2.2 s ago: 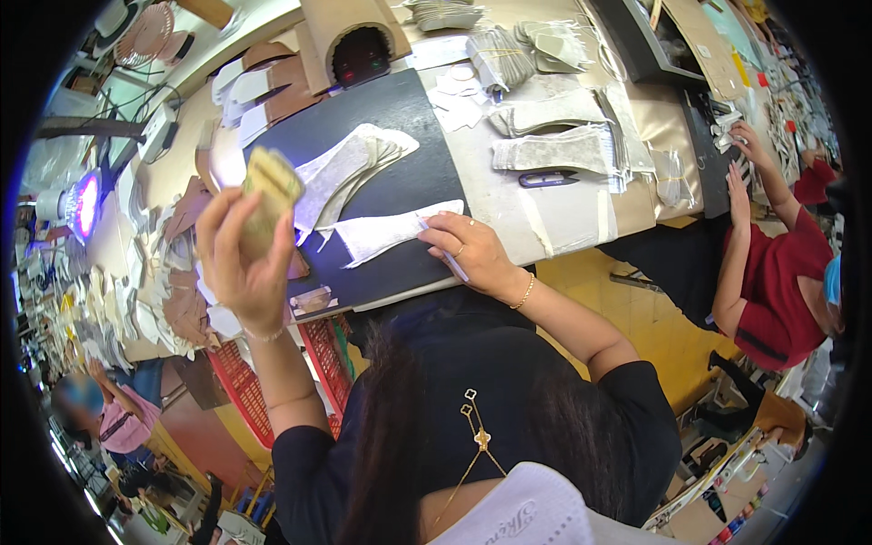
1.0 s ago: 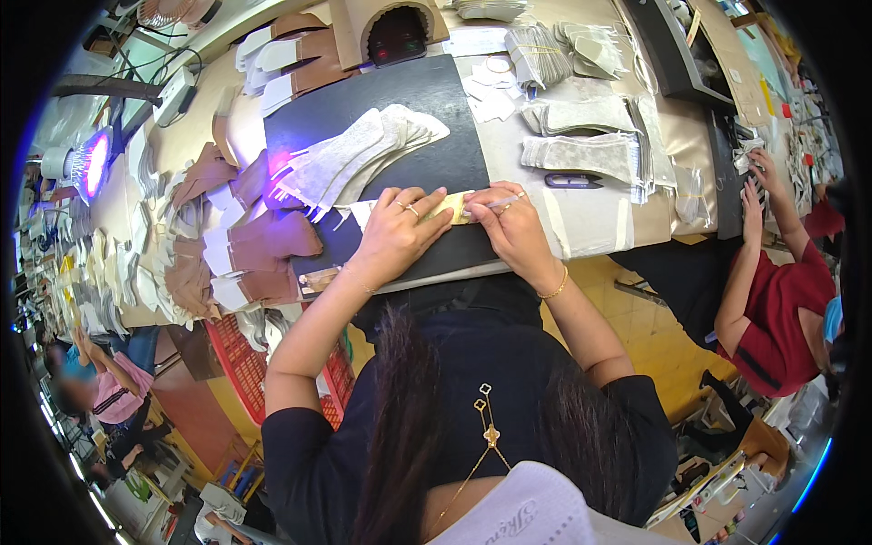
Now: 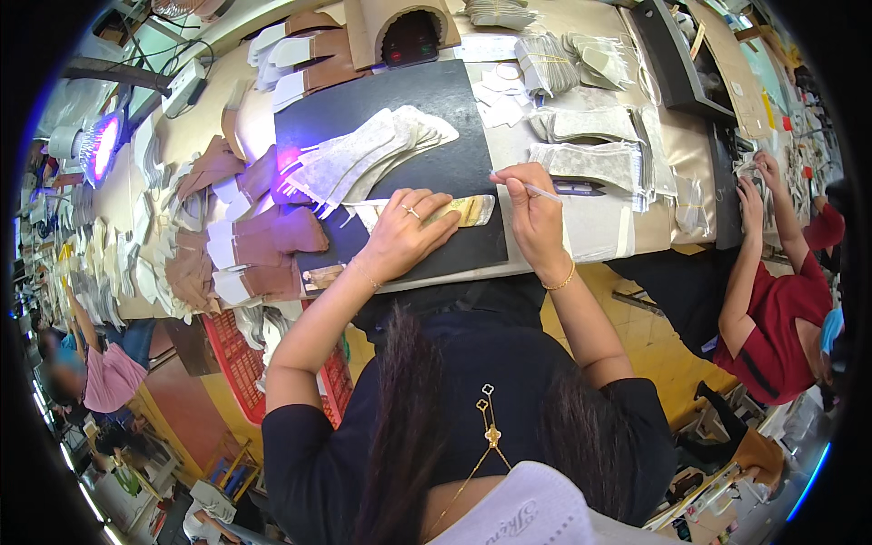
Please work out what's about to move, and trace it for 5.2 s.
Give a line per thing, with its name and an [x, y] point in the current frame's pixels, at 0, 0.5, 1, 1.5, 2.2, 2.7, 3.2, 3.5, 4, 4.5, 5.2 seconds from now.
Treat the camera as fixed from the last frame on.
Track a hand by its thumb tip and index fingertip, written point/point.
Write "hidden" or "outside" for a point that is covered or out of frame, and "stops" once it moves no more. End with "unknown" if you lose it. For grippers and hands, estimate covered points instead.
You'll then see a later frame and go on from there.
yellow pattern template: [436, 215] [327, 203] [440, 214] [440, 215] [434, 217] [434, 215] [439, 212] [439, 213] [441, 215] [434, 220] [304, 171]
thin marking pen: [527, 188] [479, 240] [539, 200] [533, 203] [519, 191] [530, 197] [537, 187] [535, 196] [527, 197] [515, 202] [506, 213]
pale curved fabric piece: [411, 214] [336, 192] hidden hidden hidden hidden hidden hidden hidden hidden hidden
pale curved fabric piece: hidden [427, 219] [429, 215] [429, 215] [429, 215] [429, 215] [429, 215] [429, 215] [429, 215] [430, 215] [309, 169]
left hand: [448, 229]/[455, 213] [342, 218]/[311, 193] [450, 229]/[454, 211] [456, 229]/[461, 215] [453, 231]/[460, 214] [449, 230]/[450, 216] [447, 230]/[437, 212] [454, 228]/[452, 204] [449, 229]/[445, 206] [450, 234]/[456, 207] [327, 188]/[294, 146]
right hand: [502, 180]/[499, 177] [457, 235]/[459, 220] [527, 195]/[514, 183] [516, 196]/[505, 189] [489, 184]/[495, 182] [522, 193]/[502, 181] [533, 187]/[520, 172] [523, 190]/[509, 180] [502, 196]/[503, 184] [483, 198]/[501, 173] [489, 202]/[492, 188]

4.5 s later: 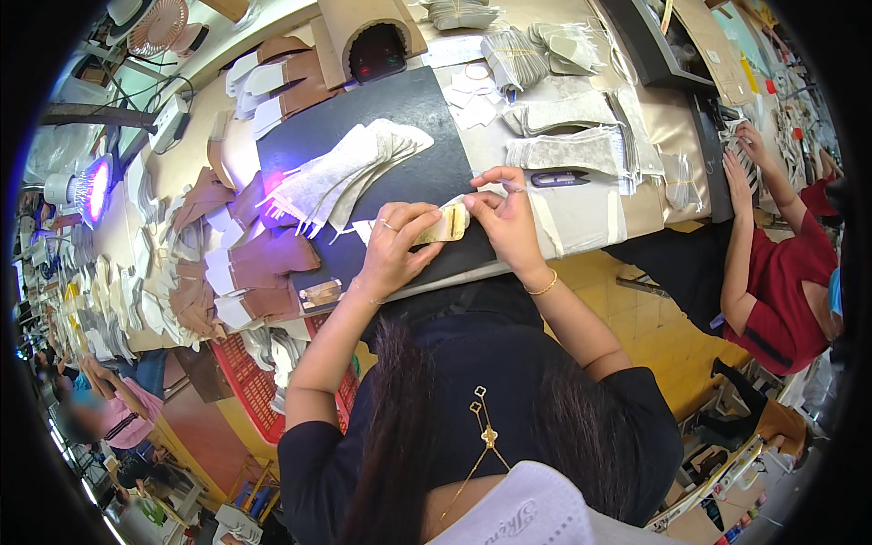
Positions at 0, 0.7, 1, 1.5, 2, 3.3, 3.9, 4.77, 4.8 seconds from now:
yellow pattern template: [420, 228] [283, 195] [367, 169] [426, 216] [425, 218] [421, 219] [404, 226] [410, 210] [409, 210]
thin marking pen: [499, 200] [490, 212] [518, 205] [521, 195] [522, 197] [494, 184] [516, 189] [461, 203] [459, 207]
pale curved fabric piece: [414, 223] [289, 193] [361, 166] hidden hidden hidden hidden hidden hidden
left hand: [438, 240]/[438, 212] [308, 209]/[271, 173] [392, 187]/[384, 155] [444, 232]/[442, 209] [445, 230]/[445, 214] [448, 226]/[447, 211] [440, 227]/[439, 203] [439, 234]/[434, 197] [438, 235]/[434, 199]
right hand: [466, 200]/[481, 173] [473, 203]/[472, 189] [490, 194]/[495, 179] [494, 190]/[496, 176] [496, 191]/[497, 177] [464, 187]/[468, 188] [490, 173]/[483, 168] [446, 220]/[448, 207] [444, 223]/[444, 209]

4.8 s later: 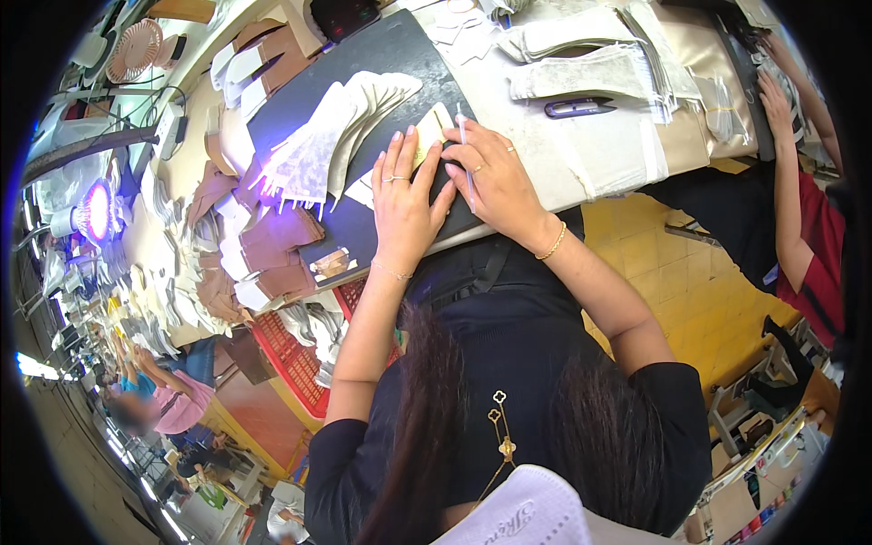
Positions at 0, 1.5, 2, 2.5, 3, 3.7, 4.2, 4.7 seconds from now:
thin marking pen: [466, 147] [454, 133] [451, 113] [426, 90] [417, 102] [664, 138] hidden hidden
stack of grey fabric pieces: [327, 134] [342, 119] [346, 124] [280, 79] [335, 121] [616, 130] stops
stack of grey fabric pieces: [662, 54] [662, 54] [662, 54] [662, 54] [662, 54] [662, 54] [646, 36] [658, 34]
left hand: [450, 182]/[438, 143] [381, 131]/[339, 88] [375, 143]/[353, 112] [324, 98]/[272, 75] [249, 154]/[297, 100] [561, 155]/[553, 108] [470, 157]/[450, 113] [438, 172]/[410, 142]
right hand: [452, 168]/[448, 152] [435, 149]/[432, 134] [427, 132]/[428, 111] [380, 151]/[393, 77] [369, 151]/[365, 99] [637, 131]/[658, 111] [630, 48]/[656, 35] [645, 50]/[670, 45]

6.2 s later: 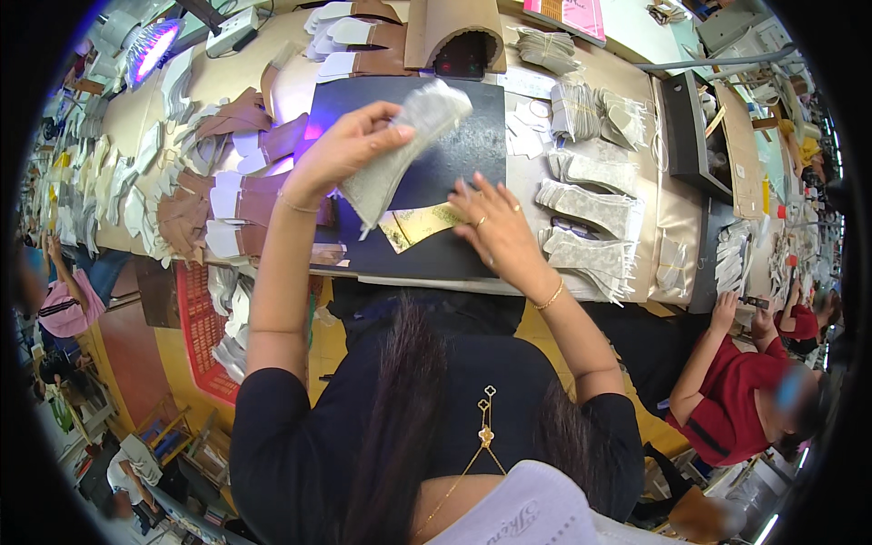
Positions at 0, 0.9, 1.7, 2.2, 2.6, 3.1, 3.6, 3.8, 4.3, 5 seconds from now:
yellow pattern template: [429, 219] [449, 189] [440, 205] [441, 204] [438, 205] [436, 205] [449, 206] [438, 197] [430, 136] [445, 203]
thin marking pen: [477, 202] [511, 218] [525, 243] [526, 236] [517, 234] [502, 225] [541, 234] [522, 232] [500, 246] [531, 235]
stack of grey fabric pieces: [403, 147] [430, 220] [436, 204] stops
pale curved fabric piece: hidden hidden hidden hidden hidden hidden hidden [449, 193] [443, 135] [439, 140]
left hand: [411, 132]/[413, 123] [412, 223]/[430, 178] [441, 226]/[441, 208] [445, 223]/[446, 207] [449, 224]/[451, 208] [452, 224]/[453, 208] [449, 226]/[452, 206] [440, 216]/[436, 190] [445, 148]/[443, 133] [451, 226]/[454, 210]
right hand: [461, 227]/[452, 199] [493, 213]/[484, 199] [516, 216]/[505, 200] [517, 211]/[506, 197] [499, 211]/[493, 198] [479, 201]/[489, 210] [514, 210]/[519, 196] [495, 218]/[497, 200] [475, 231]/[477, 210] [519, 210]/[506, 196]

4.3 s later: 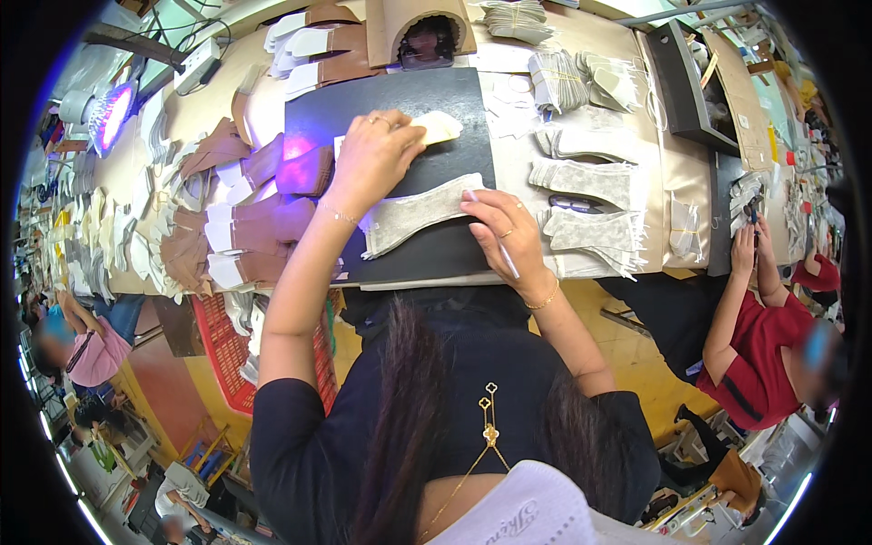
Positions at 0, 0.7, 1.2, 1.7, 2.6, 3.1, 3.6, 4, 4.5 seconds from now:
yellow pattern template: [403, 136] [431, 204] [430, 204] [434, 204] [390, 127] [435, 203] [428, 209] [432, 206] [414, 195]
thin marking pen: [496, 237] [527, 221] [520, 220] [527, 217] [495, 224] [527, 215] [508, 224] [520, 229] [507, 214]
left hand: [424, 144]/[420, 128] [444, 222]/[445, 206] [447, 221]/[451, 205] [448, 222]/[451, 205] [400, 144]/[390, 122] [437, 227]/[438, 210] [442, 226]/[445, 210] [443, 227]/[444, 209] [418, 210]/[410, 191]
right hand: [468, 226]/[466, 204] [510, 197]/[495, 184] [491, 198]/[489, 204] [491, 205]/[502, 213] [469, 215]/[473, 192] [499, 203]/[503, 180] [484, 204]/[481, 206] [484, 213]/[493, 213] [484, 207]/[488, 179]

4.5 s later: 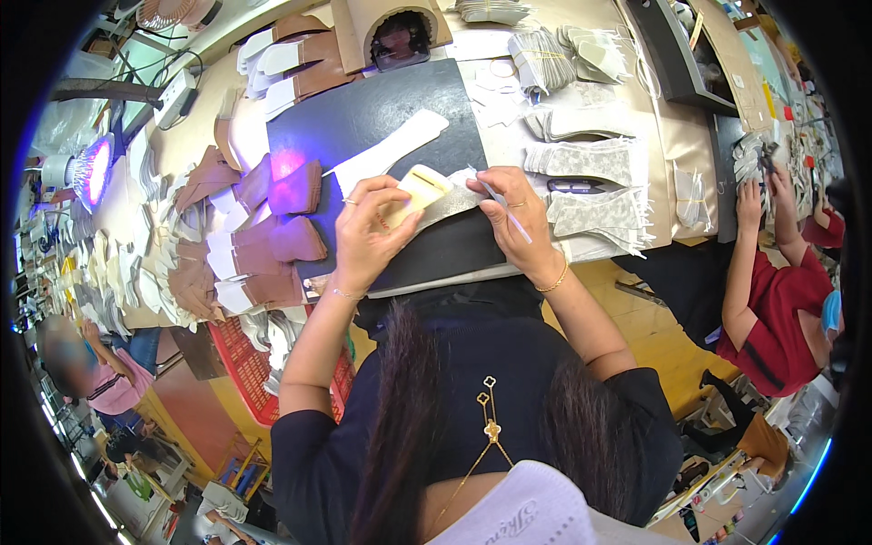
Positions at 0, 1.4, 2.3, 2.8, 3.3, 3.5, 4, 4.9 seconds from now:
yellow pattern template: [407, 199] [416, 218] [377, 135] [411, 219] [430, 206] stops
thin marking pen: [504, 207] [498, 216] [497, 216] [522, 203] [525, 203] [524, 203] [503, 210] [514, 199]
left hand: [414, 213]/[403, 195] [421, 232]/[430, 210] [395, 145]/[390, 107] [438, 223]/[436, 202] [454, 218]/[451, 199] [458, 216]/[454, 198] [457, 217]/[457, 198] [444, 218]/[437, 189]
right hand: [480, 203]/[480, 174] [470, 213]/[475, 184] [471, 216]/[476, 186] [506, 195]/[496, 174] [509, 194]/[499, 175] [510, 193]/[499, 175] [476, 199]/[477, 198] [496, 191]/[488, 175]

